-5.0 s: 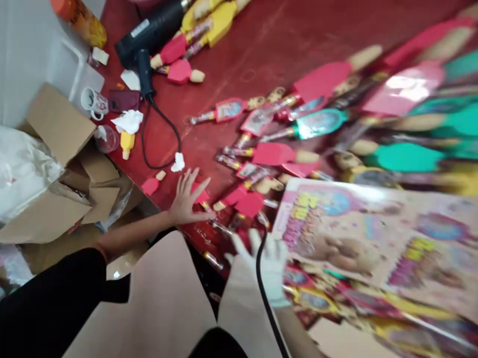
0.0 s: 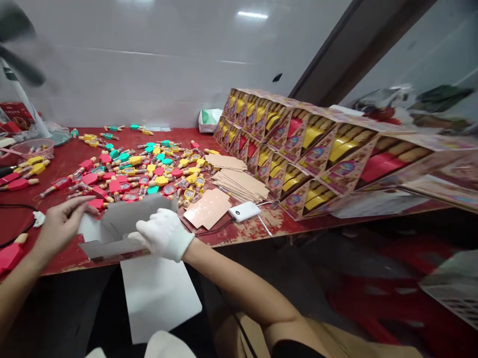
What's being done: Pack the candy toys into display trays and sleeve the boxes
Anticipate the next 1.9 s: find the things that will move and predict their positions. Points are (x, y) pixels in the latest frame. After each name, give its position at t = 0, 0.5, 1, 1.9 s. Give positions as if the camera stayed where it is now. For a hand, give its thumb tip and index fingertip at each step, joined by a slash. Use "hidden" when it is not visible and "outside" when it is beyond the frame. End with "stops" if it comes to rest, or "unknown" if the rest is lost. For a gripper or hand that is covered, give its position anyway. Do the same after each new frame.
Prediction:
printed cardboard display box: (134, 237) (158, 257) (151, 254) (142, 251)
left hand: (97, 206)/(100, 202) (129, 261)/(139, 239) unknown

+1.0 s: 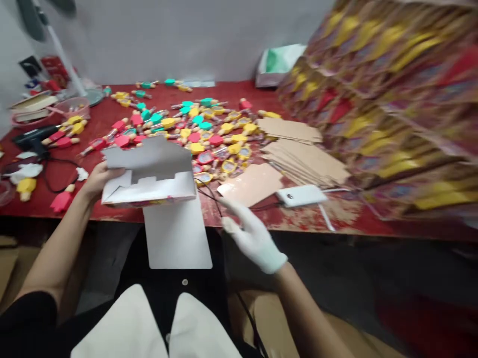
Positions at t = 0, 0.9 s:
printed cardboard display box: (174, 221) (165, 216)
right hand: (219, 218)/(217, 193) (186, 221)/(174, 207)

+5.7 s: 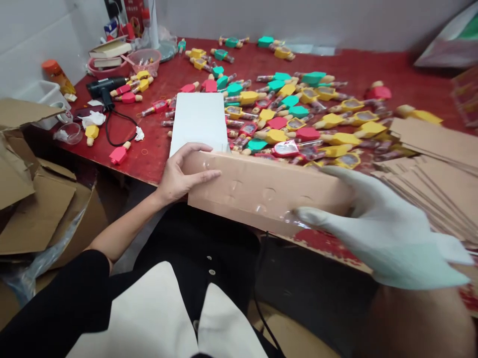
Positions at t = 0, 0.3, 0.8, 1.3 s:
brown cardboard insert: (261, 194) (228, 201) (182, 167) (209, 160)
left hand: (222, 174)/(212, 154) (190, 183)/(181, 170) (160, 161)/(153, 157) (172, 187)/(163, 188)
right hand: (287, 208)/(321, 170) (253, 213)/(281, 192) (210, 192)/(250, 173) (195, 166)/(220, 147)

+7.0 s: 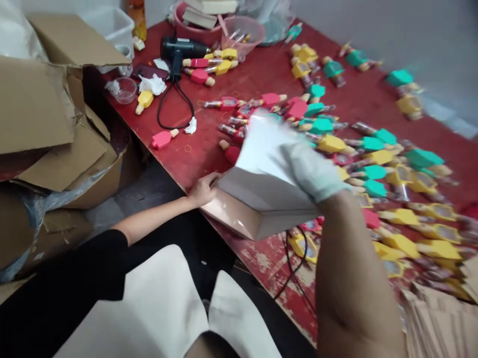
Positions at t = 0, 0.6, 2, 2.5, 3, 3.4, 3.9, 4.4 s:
printed cardboard display box: (258, 189) (206, 133) (252, 120) (255, 100) (276, 148) (270, 151) (283, 147) (277, 143)
red popsicle-shaped candy toy: hidden hidden (432, 284) (371, 279) (328, 205) (239, 176) (230, 167) (234, 160)
left hand: (218, 184)/(222, 181) (165, 142)/(171, 148) (208, 128)/(194, 142) (198, 121)/(181, 141) (235, 140)/(212, 156) (239, 146)/(220, 161) (248, 154)/(240, 152) (254, 140)/(238, 143)

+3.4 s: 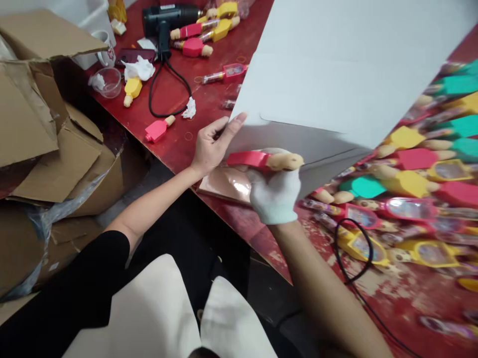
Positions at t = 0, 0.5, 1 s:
printed cardboard display box: (299, 117) (321, 107) (310, 104)
red popsicle-shaped candy toy: (254, 160) (241, 150) (245, 140)
left hand: (248, 118)/(225, 144) (264, 128)/(252, 128) (271, 104)/(247, 116)
right hand: (256, 169)/(272, 155) (241, 160)/(239, 144) (310, 179)/(319, 165)

